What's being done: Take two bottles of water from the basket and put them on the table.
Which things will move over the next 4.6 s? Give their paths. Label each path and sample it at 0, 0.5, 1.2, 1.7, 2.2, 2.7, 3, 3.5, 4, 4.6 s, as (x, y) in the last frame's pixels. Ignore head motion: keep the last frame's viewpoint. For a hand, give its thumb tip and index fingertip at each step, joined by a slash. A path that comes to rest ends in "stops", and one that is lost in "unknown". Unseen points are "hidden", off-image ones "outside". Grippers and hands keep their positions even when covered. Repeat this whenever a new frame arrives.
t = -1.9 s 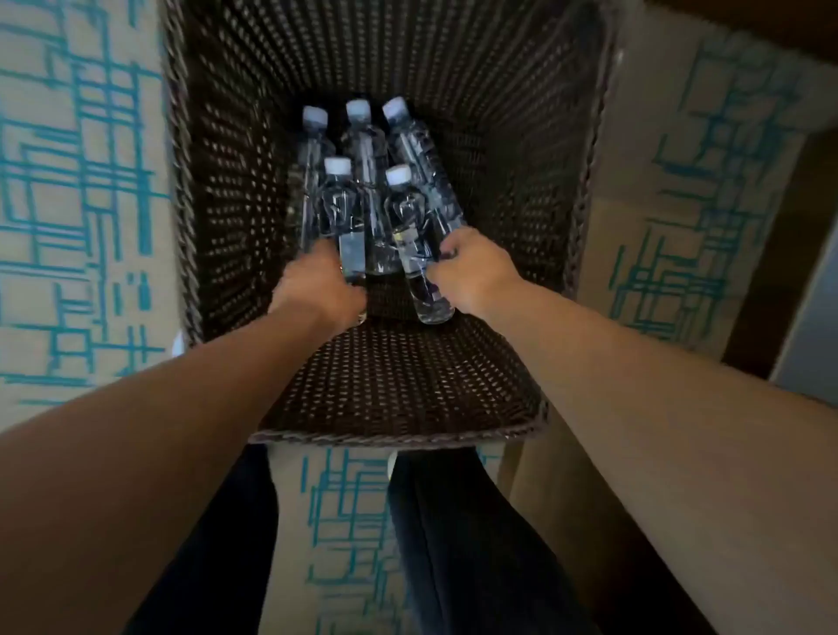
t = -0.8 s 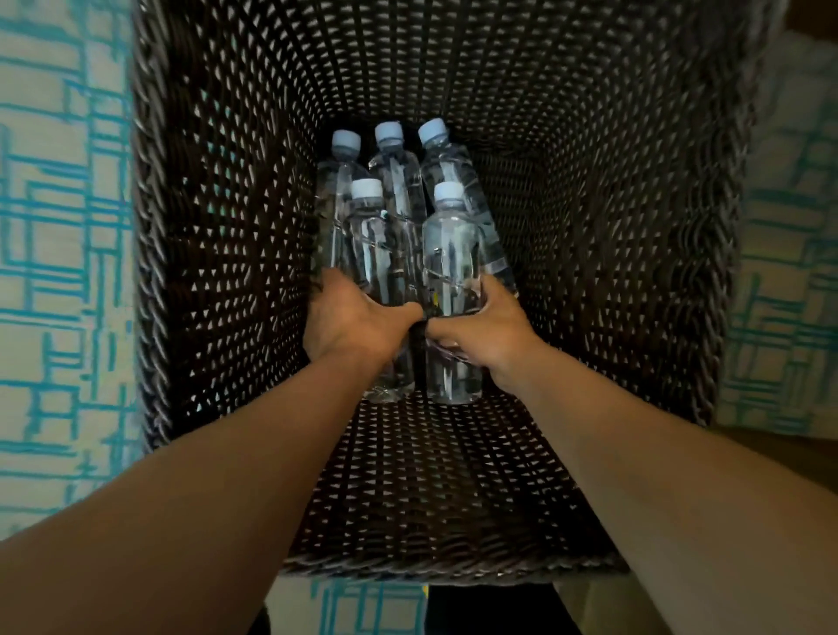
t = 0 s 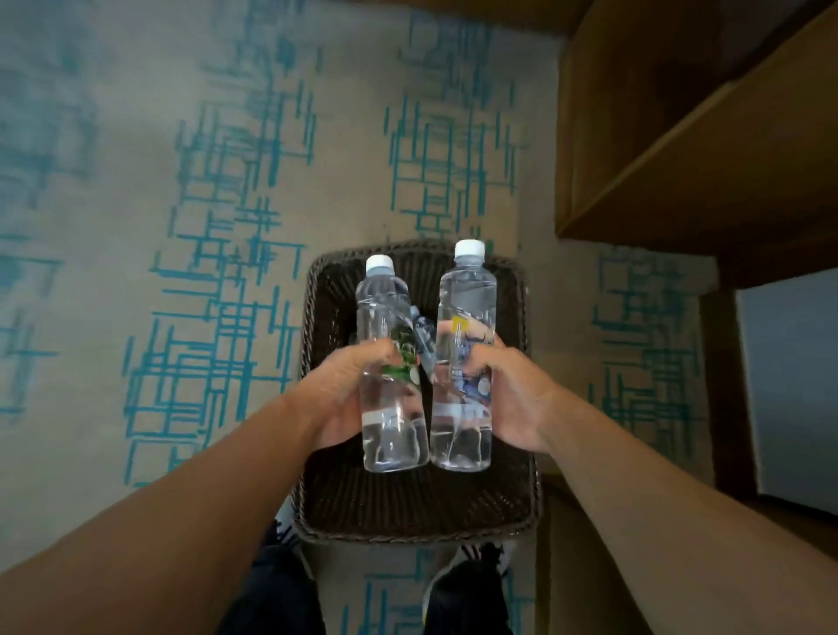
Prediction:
water bottle with blue label: (465, 357) outside hidden hidden hidden hidden hidden hidden hidden hidden

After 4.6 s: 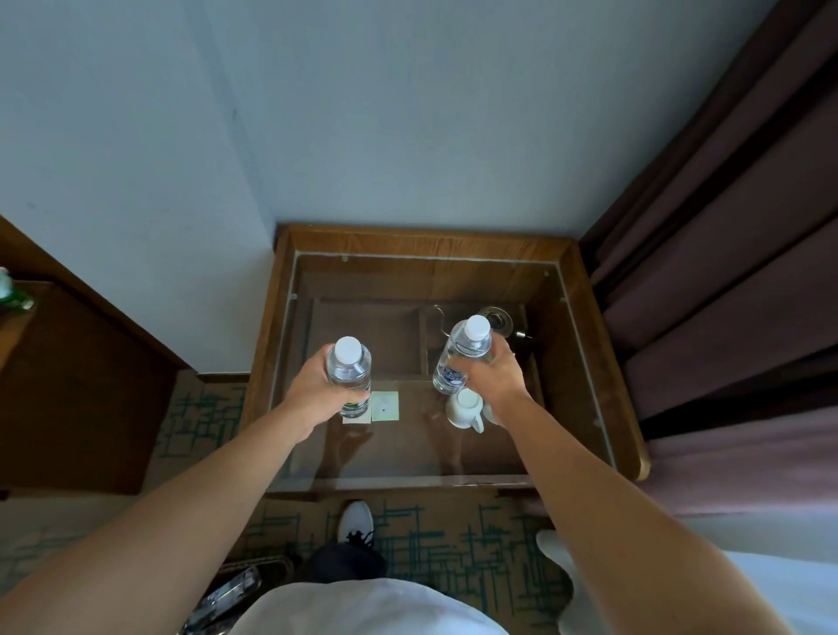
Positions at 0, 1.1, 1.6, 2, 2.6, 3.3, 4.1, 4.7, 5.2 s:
water bottle with green label: (225, 597) (225, 597) (225, 597) (225, 597) (225, 597) (225, 597) (215, 597) (246, 590) (235, 596)
left hand: (372, 401)/(353, 355) (347, 588)/(327, 580) outside outside outside outside outside outside outside
right hand: (448, 361)/(471, 338) (413, 555)/(400, 569) outside outside outside (201, 623)/(205, 603) (237, 601)/(217, 587) (257, 614)/(253, 595) (236, 621)/(230, 611)

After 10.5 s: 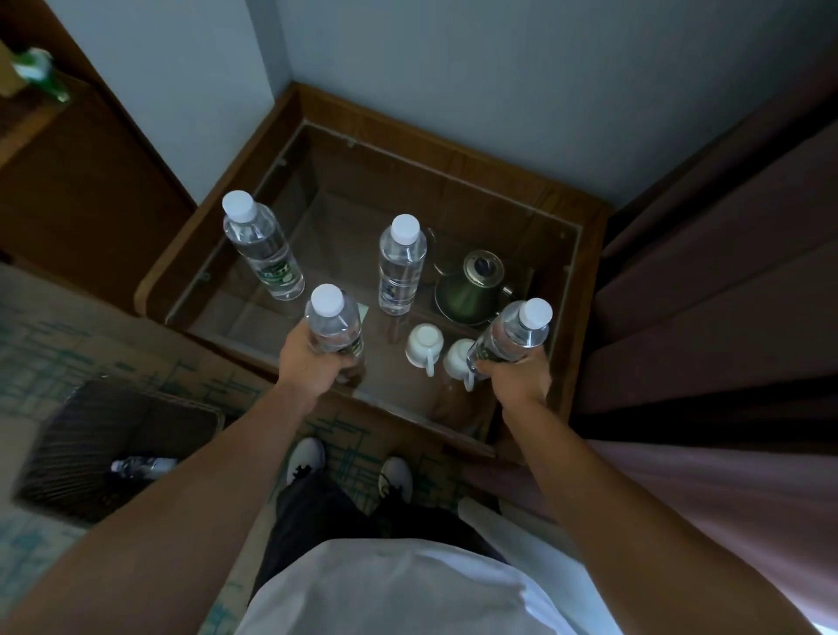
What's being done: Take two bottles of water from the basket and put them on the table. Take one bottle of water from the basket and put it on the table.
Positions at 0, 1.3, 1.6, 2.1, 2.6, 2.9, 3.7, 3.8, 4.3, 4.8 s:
water bottle with green label: (508, 339) (522, 329) stops
water bottle with colorful green label: (144, 467) (144, 467) (144, 467) (144, 467) (144, 467) (144, 467) (144, 467) (145, 468) (132, 469) (43, 464)
left hand: (357, 362)/(338, 326) (209, 453)/(194, 477) outside outside outside (28, 527)/(31, 534) (100, 510)/(82, 522) (100, 509)/(79, 519) (95, 512)/(77, 528) (41, 473)/(39, 461)
right hand: (472, 363)/(510, 335) (326, 436)/(332, 443) (98, 561)/(131, 548) outside (13, 466)/(28, 465) (51, 464)/(63, 462) (166, 484)/(166, 458) (169, 483)/(167, 460) (142, 485)/(142, 472) (69, 477)/(51, 477)

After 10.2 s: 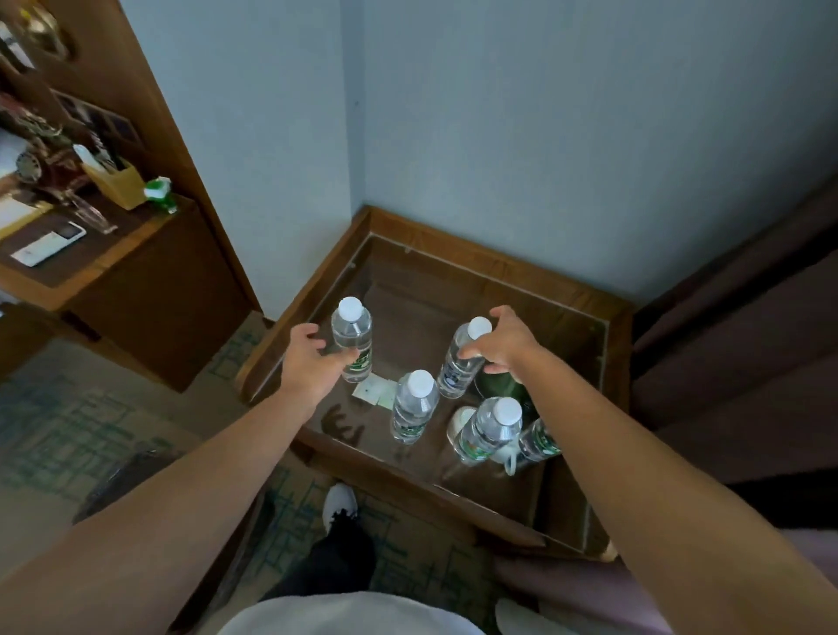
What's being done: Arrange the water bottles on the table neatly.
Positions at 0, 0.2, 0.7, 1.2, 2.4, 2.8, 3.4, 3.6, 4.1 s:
water bottle with green label: (354, 340) (353, 341) (360, 319) (367, 261) (381, 215) (378, 215) (378, 211) (377, 208) (376, 203)
water bottle with blue label: (462, 359) (456, 346) (434, 320) (408, 262) (407, 210) (404, 211) (403, 211) (402, 206) (403, 215)
left hand: (360, 354)/(322, 326) (366, 357)/(340, 328) (370, 323)/(361, 303) (371, 264)/(370, 232) (381, 214)/(383, 189) (376, 213)/(377, 186) (376, 201)/(376, 174) (371, 188)/(368, 166) (374, 231)/(385, 218)
right hand: (460, 356)/(487, 315) (444, 344)/(463, 318) (418, 308)/(439, 290) (401, 252)/(414, 231) (401, 202)/(413, 183) (397, 202)/(413, 181) (394, 195)/(411, 182) (395, 190)/(420, 175) (429, 223)/(438, 218)

